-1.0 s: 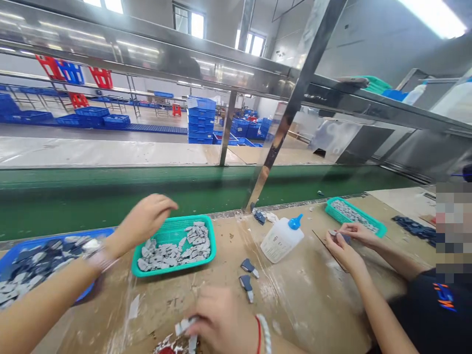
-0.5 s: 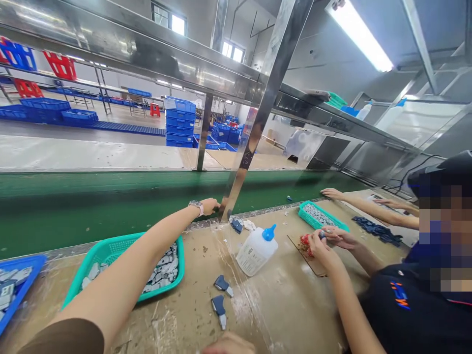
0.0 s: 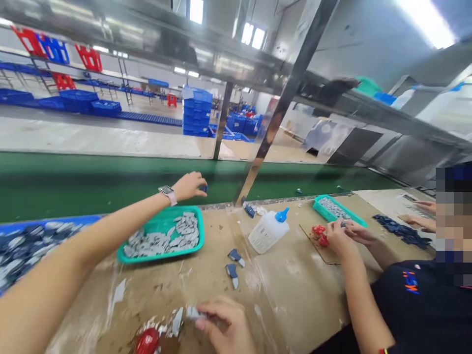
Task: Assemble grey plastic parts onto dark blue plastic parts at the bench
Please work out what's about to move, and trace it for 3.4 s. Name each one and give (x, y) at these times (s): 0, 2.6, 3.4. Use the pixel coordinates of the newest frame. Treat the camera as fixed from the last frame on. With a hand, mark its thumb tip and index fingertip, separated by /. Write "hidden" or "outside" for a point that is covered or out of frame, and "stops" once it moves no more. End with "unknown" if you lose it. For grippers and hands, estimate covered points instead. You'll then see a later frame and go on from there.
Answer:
grey plastic part: hidden (166, 218) (170, 350)
dark blue plastic part with grey tip: (232, 273) (232, 273) (240, 281)
right hand: (220, 287)/(221, 278) (165, 209)/(171, 207) outside

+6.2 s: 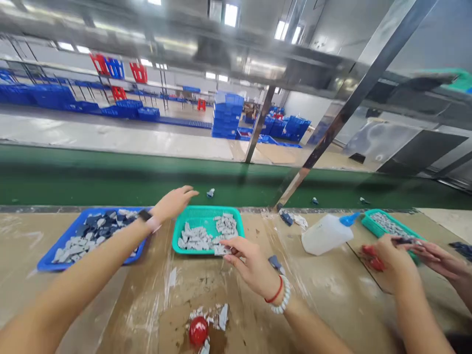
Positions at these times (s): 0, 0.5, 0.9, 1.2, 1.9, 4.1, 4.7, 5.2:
grey plastic part: (222, 250) (230, 327) (219, 331) (231, 323) (227, 315) hidden hidden hidden
dark blue plastic part: (211, 193) (207, 193) (203, 205) (200, 219) (172, 317) hidden hidden hidden
left hand: (191, 200)/(196, 194) (209, 196)/(210, 188) (195, 200)/(204, 192) unknown
right hand: (226, 252)/(219, 243) (234, 342)/(228, 338) (223, 344)/(215, 346) (237, 332)/(232, 327) (233, 324)/(230, 313) (196, 235)/(197, 231) (196, 235)/(192, 232) (230, 338)/(231, 323)

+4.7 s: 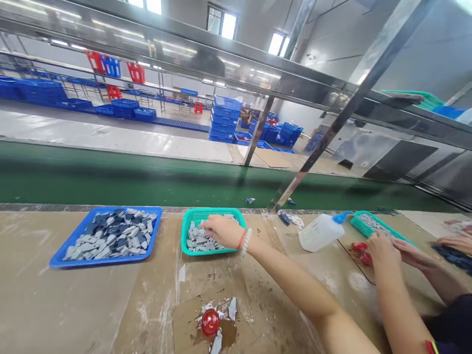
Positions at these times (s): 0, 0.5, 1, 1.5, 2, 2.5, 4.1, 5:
grey plastic part: hidden (239, 311) (252, 317) (233, 331) (245, 315) (246, 326) hidden hidden
dark blue plastic part: (250, 201) (250, 201) (240, 193) (143, 337) (222, 327) (235, 326) hidden hidden
dark blue plastic part: hidden hidden hidden hidden hidden hidden (244, 197) (198, 227)
right hand: (205, 234)/(202, 231) (241, 329)/(242, 314) (260, 328)/(250, 320) (240, 342)/(227, 346) (253, 327)/(251, 317) (251, 342)/(239, 336) (212, 220)/(206, 219) (237, 346)/(226, 341)

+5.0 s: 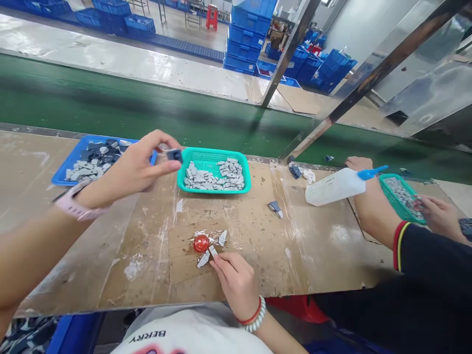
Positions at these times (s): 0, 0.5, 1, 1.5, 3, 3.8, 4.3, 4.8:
grey plastic part: (214, 253) (221, 249) (221, 247) (168, 266) hidden hidden hidden hidden
dark blue plastic part: (174, 155) (121, 251) (206, 250) (155, 254) hidden hidden hidden hidden
grey plastic part: hidden hidden hidden hidden hidden (243, 241) (218, 248) (220, 249)
dark blue plastic part: hidden hidden hidden hidden (273, 140) (99, 150) (116, 274) (170, 253)
left hand: (183, 160)/(177, 150) (143, 248)/(149, 240) (224, 258)/(223, 239) (159, 250)/(172, 229) (276, 140)/(274, 137) (126, 136)/(132, 125) (104, 280)/(127, 263) (175, 253)/(185, 246)
right hand: (217, 262)/(208, 259) (224, 254)/(223, 251) (230, 255)/(229, 251) (215, 257)/(200, 252) unknown

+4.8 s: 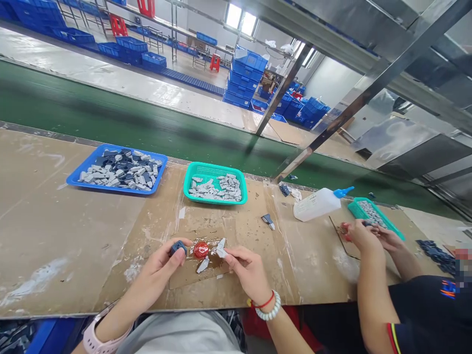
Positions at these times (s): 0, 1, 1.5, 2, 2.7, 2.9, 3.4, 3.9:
grey plastic part: hidden hidden hidden hidden (240, 236) (225, 248) (213, 256) (225, 240)
dark blue plastic part: hidden hidden (265, 159) (265, 159) (248, 150) (232, 141) (137, 228) (211, 242)
right hand: (225, 254)/(220, 253) (209, 235)/(196, 238) (191, 151)/(191, 156) (210, 156)/(211, 159) (243, 242)/(240, 235) (230, 259)/(225, 253) (217, 262)/(212, 266) (229, 250)/(231, 243)

